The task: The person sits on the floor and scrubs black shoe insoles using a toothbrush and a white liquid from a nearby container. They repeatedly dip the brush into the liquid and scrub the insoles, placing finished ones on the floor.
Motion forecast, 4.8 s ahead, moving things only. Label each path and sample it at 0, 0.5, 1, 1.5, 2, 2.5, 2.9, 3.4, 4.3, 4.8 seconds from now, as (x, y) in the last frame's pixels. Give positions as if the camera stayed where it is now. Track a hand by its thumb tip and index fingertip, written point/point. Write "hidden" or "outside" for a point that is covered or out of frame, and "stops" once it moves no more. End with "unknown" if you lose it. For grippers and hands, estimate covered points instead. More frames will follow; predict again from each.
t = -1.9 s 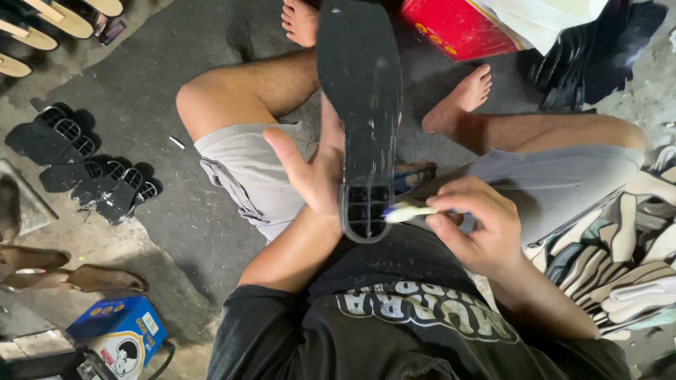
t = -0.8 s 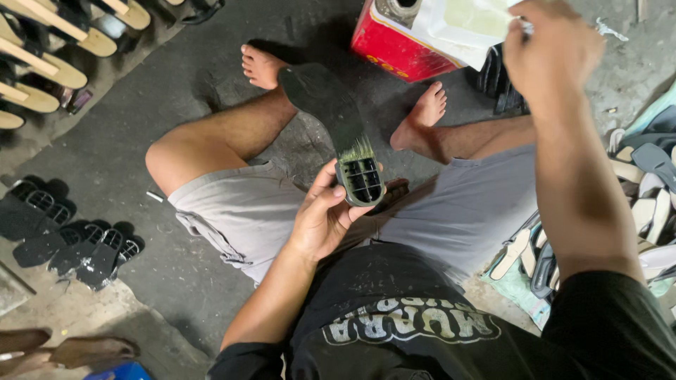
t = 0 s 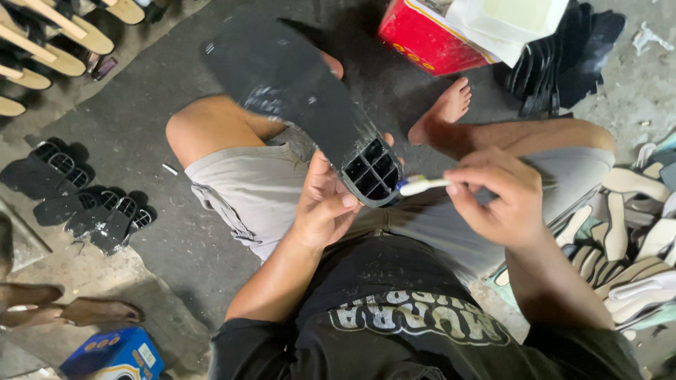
white and blue toothbrush: (437, 183) (428, 182) (404, 200) (430, 94) (397, 109) (407, 107) (471, 60) outside (472, 135) outside
black shoe sole with grid heel: (306, 111) (295, 230) (333, 235) (247, 186) (140, 170) (71, 201) stops
black shoe sole with grid heel: hidden hidden hidden hidden hidden hidden hidden outside (355, 108) (359, 187)
left hand: (353, 205)/(347, 144) (382, 192)/(339, 152) (359, 187)/(349, 172) (341, 197)/(316, 142) (113, 208)/(124, 182) (58, 285)/(86, 264) (210, 186)/(237, 188) (192, 181)/(184, 164) (359, 122)/(341, 30) (337, 148)/(389, 135)
right hand: (450, 177)/(450, 169) (440, 178)/(443, 171) (417, 192)/(421, 188) (434, 107)/(438, 99) (411, 124)/(411, 116) (420, 120)/(419, 110) (458, 83)/(466, 71) outside (450, 152)/(443, 149) (563, 10)/(558, 4)

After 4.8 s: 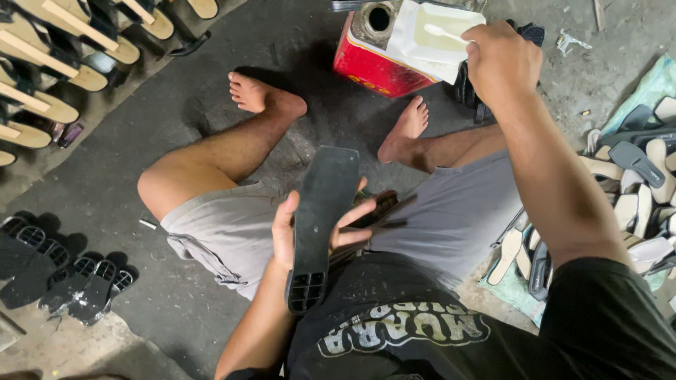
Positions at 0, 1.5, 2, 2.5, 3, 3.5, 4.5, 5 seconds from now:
white and blue toothbrush: (456, 38) (378, 173) (376, 189) (392, 171) (464, 41) (437, 108) (361, 217) (375, 166)
black shoe sole with grid heel: (319, 227) (340, 216) (328, 214) (335, 204) (345, 214) (332, 182) (335, 173) (347, 182)
left hand: (292, 195)/(341, 174) (254, 199)/(332, 149) (234, 205)/(317, 149) (236, 195)/(324, 147) (292, 192)/(343, 179) (242, 188)/(313, 143) (238, 206)/(313, 140) (242, 204)/(326, 144)
right hand: (475, 48)/(469, 43) (393, 179)/(397, 179) (395, 187)/(392, 182) (409, 173)/(409, 171) (480, 52)/(474, 45) (452, 116)/(450, 112) (373, 212)/(374, 209) (389, 171)/(392, 167)

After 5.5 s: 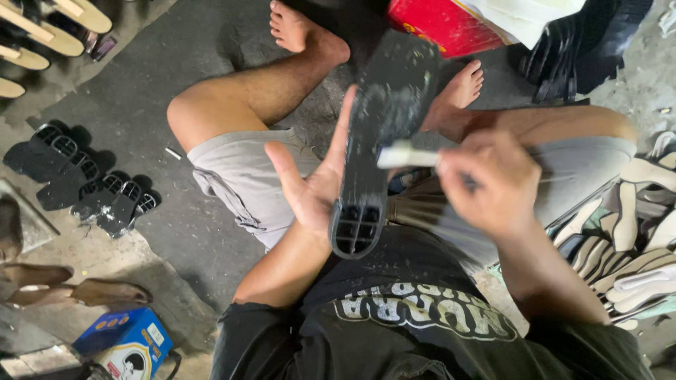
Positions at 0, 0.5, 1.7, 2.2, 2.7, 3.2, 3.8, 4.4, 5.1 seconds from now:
white and blue toothbrush: (423, 158) (462, 166) (443, 160) (446, 163) (433, 168) (392, 172) (440, 92) (482, 63) outside
black shoe sole with grid heel: (378, 146) (373, 105) (362, 91) (290, 115) (324, 218) (330, 211) (183, 144) (101, 208) (101, 208)
left hand: (257, 147)/(357, 91) (351, 163)/(382, 119) (364, 175)/(375, 140) (363, 197)/(359, 130) (386, 169)/(346, 168) (369, 171)/(349, 160) (148, 180)/(142, 157) (164, 169)/(160, 158) (221, 137)/(195, 135)
right hand: (447, 162)/(449, 157) (416, 193)/(418, 167) (454, 160)/(455, 149) (459, 160)/(464, 156) (447, 172)/(451, 168) (418, 159)/(420, 149) (456, 112)/(454, 105) (474, 88)/(484, 75) outside

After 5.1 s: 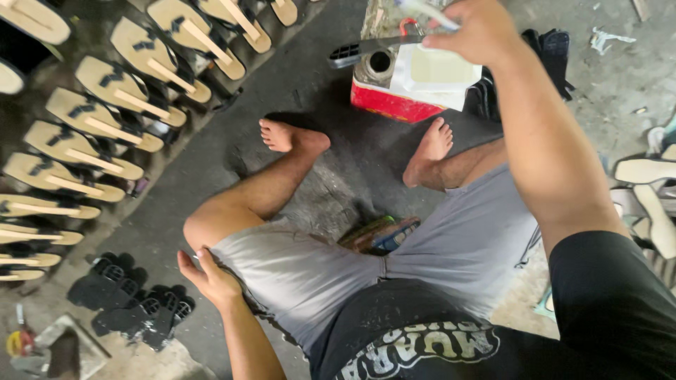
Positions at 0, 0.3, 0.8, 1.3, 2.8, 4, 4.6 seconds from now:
white and blue toothbrush: (433, 13) (387, 33) (372, 130) (435, 84) (355, 212) (378, 191) (446, 120)
black shoe sole with grid heel: (382, 45) (357, 54) (318, 146) (317, 255) (330, 264) (326, 262) (335, 249)
left hand: (200, 253)/(182, 253) (204, 253)/(187, 254) (299, 226)/(326, 207) (305, 240)/(337, 214) (257, 253)/(329, 201) (247, 255)/(327, 216) (291, 228)/(335, 217)
right hand: (430, 46)/(438, 29) (400, 47)/(407, 40) (376, 122)/(373, 121) (453, 86)/(450, 83) (369, 217)/(368, 215) (394, 196)/(391, 190) (440, 122)/(434, 117)

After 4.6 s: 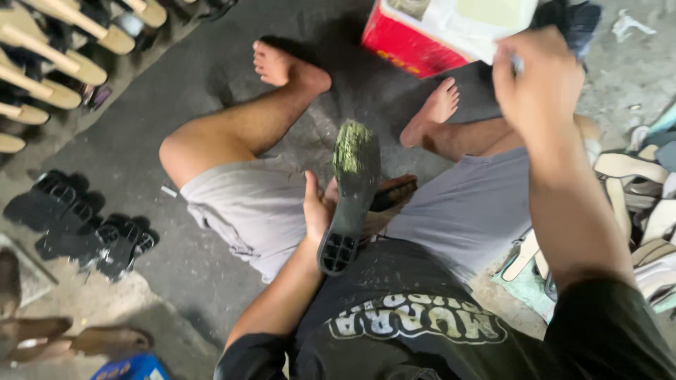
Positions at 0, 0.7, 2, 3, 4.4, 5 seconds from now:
white and blue toothbrush: (513, 61) (400, 173) (401, 147) (452, 162) (420, 160) (409, 176)
black shoe sole with grid heel: (351, 196) (350, 159) (359, 158) (350, 109) (310, 114) (290, 225)
left hand: (305, 167)/(355, 161) (266, 158)/(354, 126) (257, 177)/(346, 125) (349, 181)/(370, 132) (348, 198)/(337, 155) (367, 184)/(347, 158)
right hand: (505, 62)/(500, 55) (416, 175)/(411, 164) (412, 160)/(415, 156) (402, 197)/(402, 176) (434, 160)/(434, 151) (425, 170)/(428, 163)

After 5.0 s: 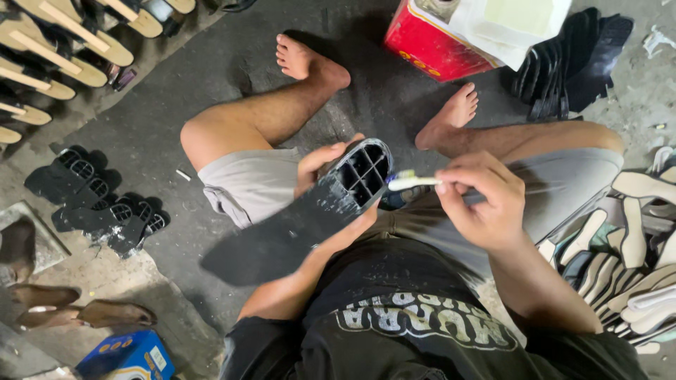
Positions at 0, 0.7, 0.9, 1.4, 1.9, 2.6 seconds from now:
white and blue toothbrush: (425, 182) (389, 175) (416, 115) (390, 125) (373, 132) (583, 21)
black shoe sole with grid heel: (301, 222) (315, 221) (261, 206) (109, 214) (168, 220) hidden
left hand: (381, 186)/(364, 159) (383, 193)/(359, 174) (344, 191)/(320, 145) (102, 221)/(114, 197) (141, 226)/(160, 204) (208, 170)/(181, 160)
right hand: (442, 177)/(445, 170) (408, 169)/(410, 161) (422, 127)/(425, 124) (404, 136)/(404, 127) (385, 142)/(385, 134) (576, 62)/(577, 48)

